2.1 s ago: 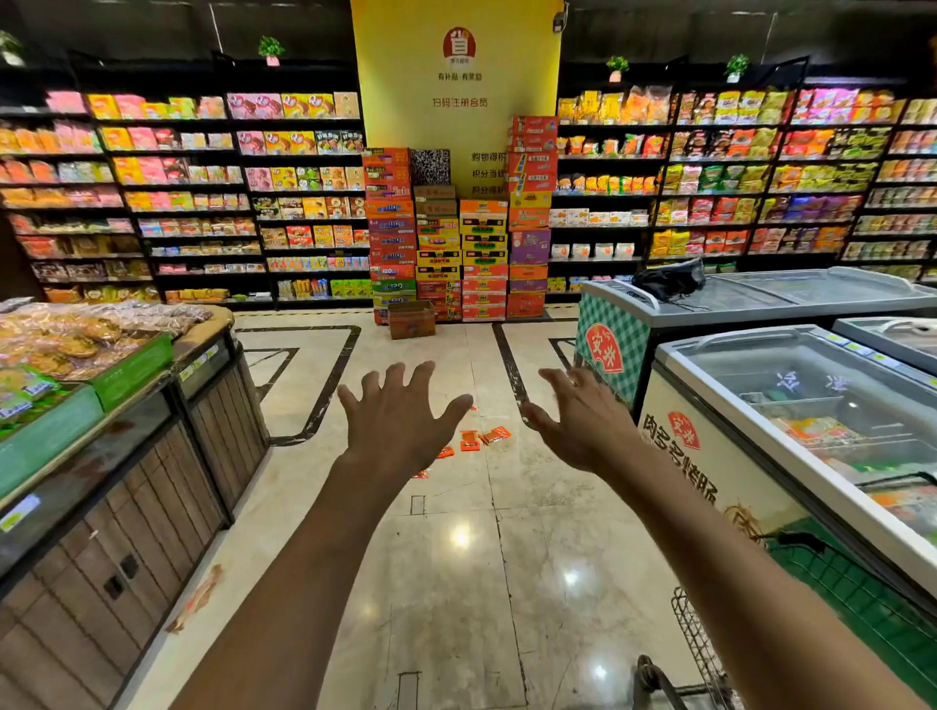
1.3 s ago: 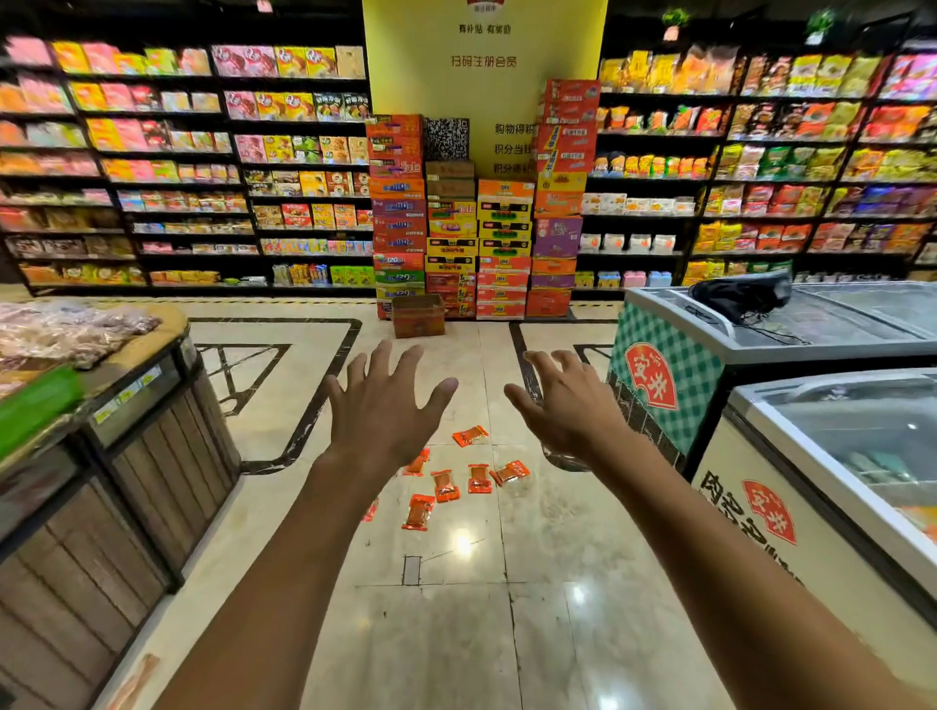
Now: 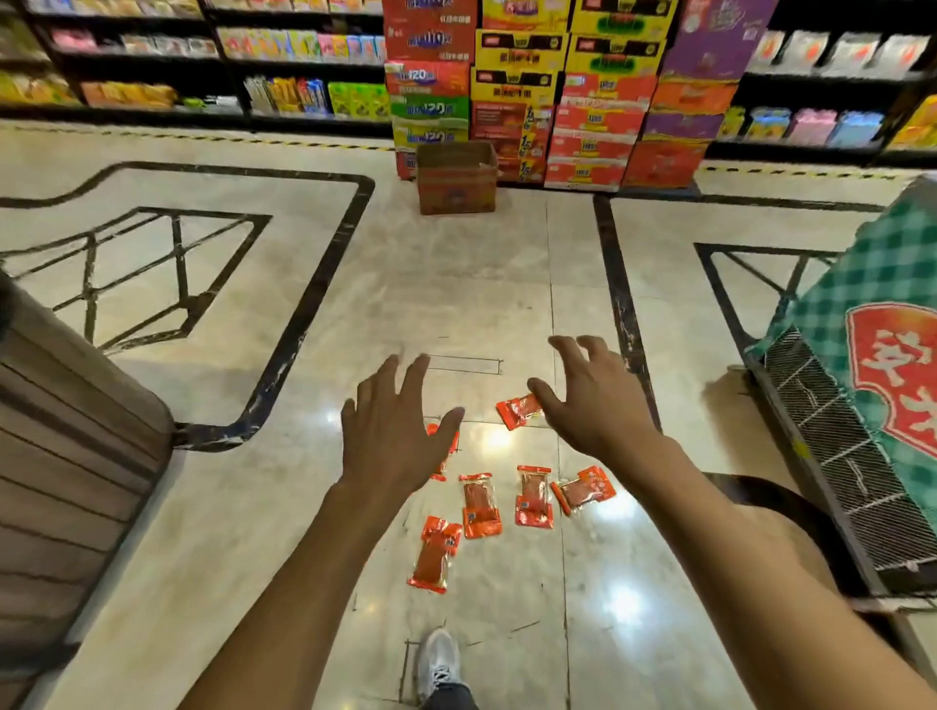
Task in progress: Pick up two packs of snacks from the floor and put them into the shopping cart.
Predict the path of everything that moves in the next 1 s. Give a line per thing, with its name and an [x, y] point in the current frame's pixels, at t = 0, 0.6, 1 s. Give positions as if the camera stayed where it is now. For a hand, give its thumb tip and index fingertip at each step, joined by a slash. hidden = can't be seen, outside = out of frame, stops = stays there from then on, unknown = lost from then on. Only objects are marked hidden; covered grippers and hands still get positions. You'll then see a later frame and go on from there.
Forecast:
left hand: [457, 412]/[422, 364] [455, 533]/[440, 512] [445, 573]/[438, 542]
right hand: [527, 385]/[547, 347] [471, 497]/[481, 484] [468, 506]/[482, 484]

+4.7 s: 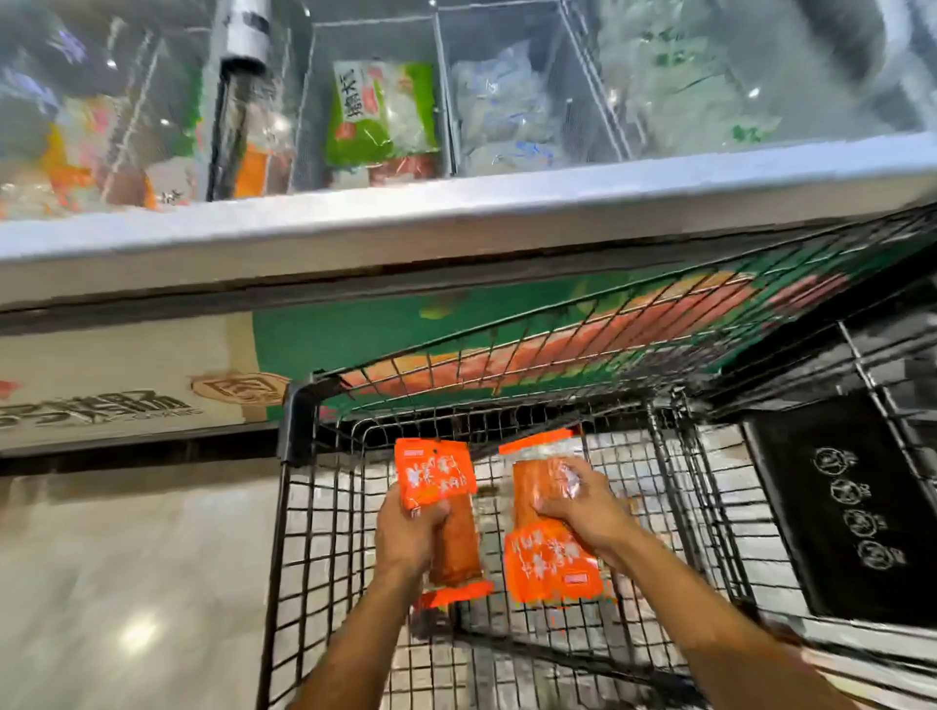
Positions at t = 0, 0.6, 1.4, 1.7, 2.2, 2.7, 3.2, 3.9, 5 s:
orange snack pack: [444, 520] [447, 473] outside outside hidden hidden hidden hidden hidden
orange snack pack: [548, 517] [517, 481] outside outside hidden hidden hidden hidden hidden
left hand: [451, 510]/[436, 490] [469, 465]/[417, 437] unknown
right hand: [537, 510]/[544, 470] [518, 450]/[551, 432] unknown

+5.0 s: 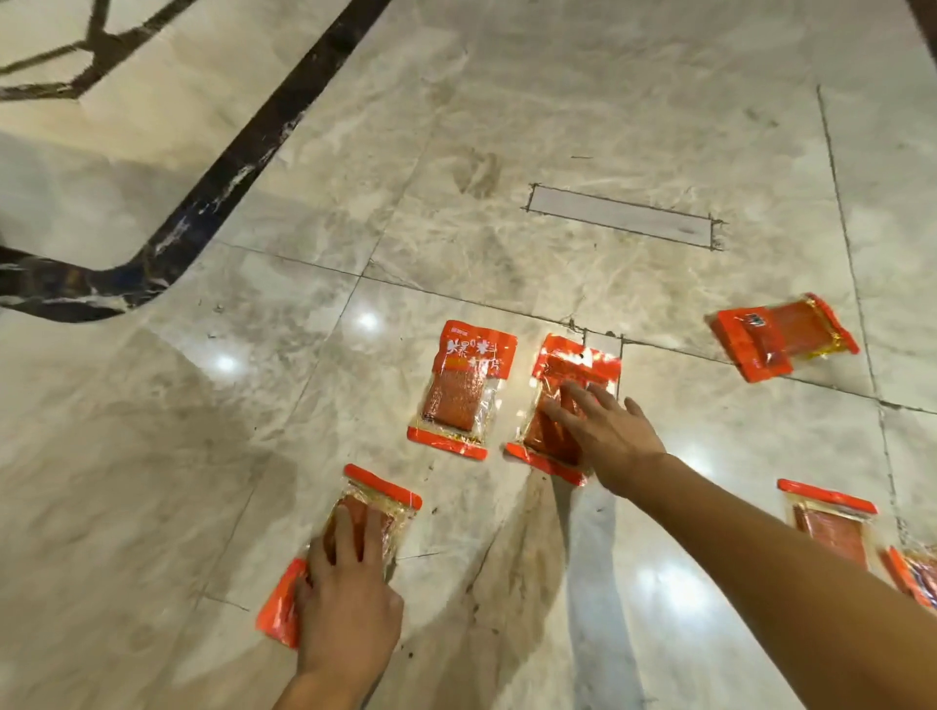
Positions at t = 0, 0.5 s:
left hand: [388, 637]/[368, 540] [334, 560]/[370, 480]
right hand: [589, 461]/[545, 393] [547, 423]/[545, 410]

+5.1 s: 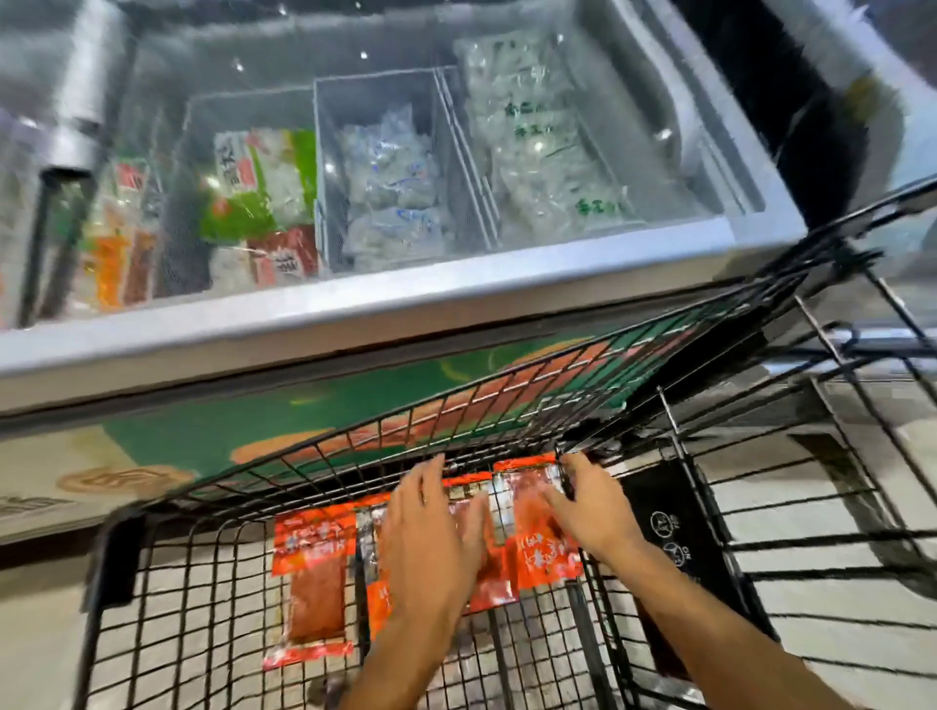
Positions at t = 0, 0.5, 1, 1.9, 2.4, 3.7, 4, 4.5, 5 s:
orange snack pack: [537, 520] [555, 556] [555, 556] hidden hidden hidden hidden hidden hidden

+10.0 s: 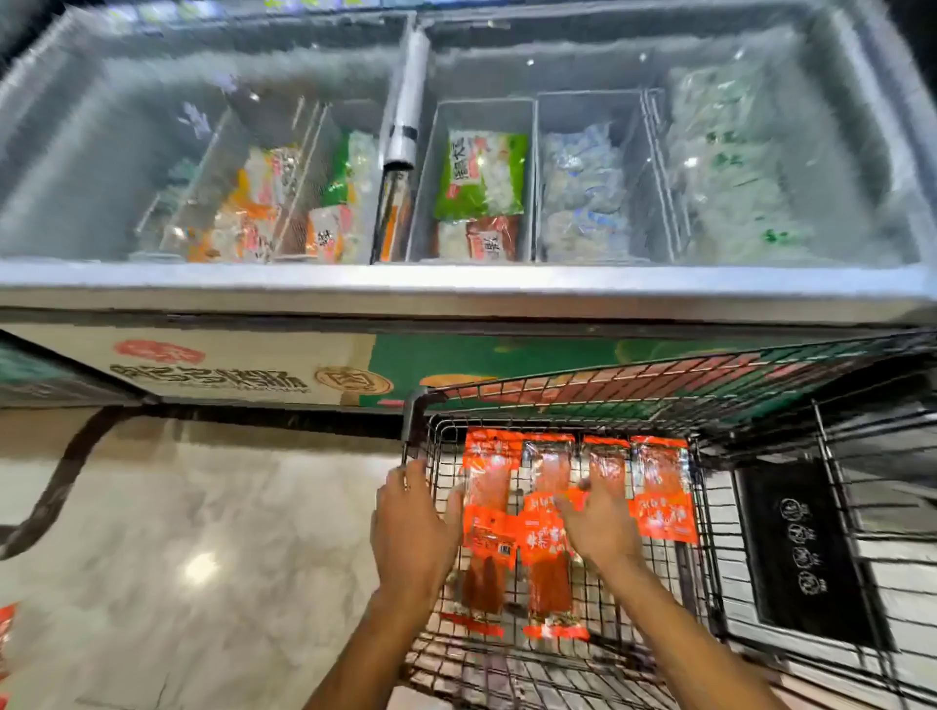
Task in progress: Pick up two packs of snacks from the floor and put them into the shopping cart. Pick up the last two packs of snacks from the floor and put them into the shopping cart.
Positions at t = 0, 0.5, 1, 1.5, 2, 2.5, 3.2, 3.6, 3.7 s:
right hand: [553, 488]/[580, 479] [129, 487]/[309, 353] unknown

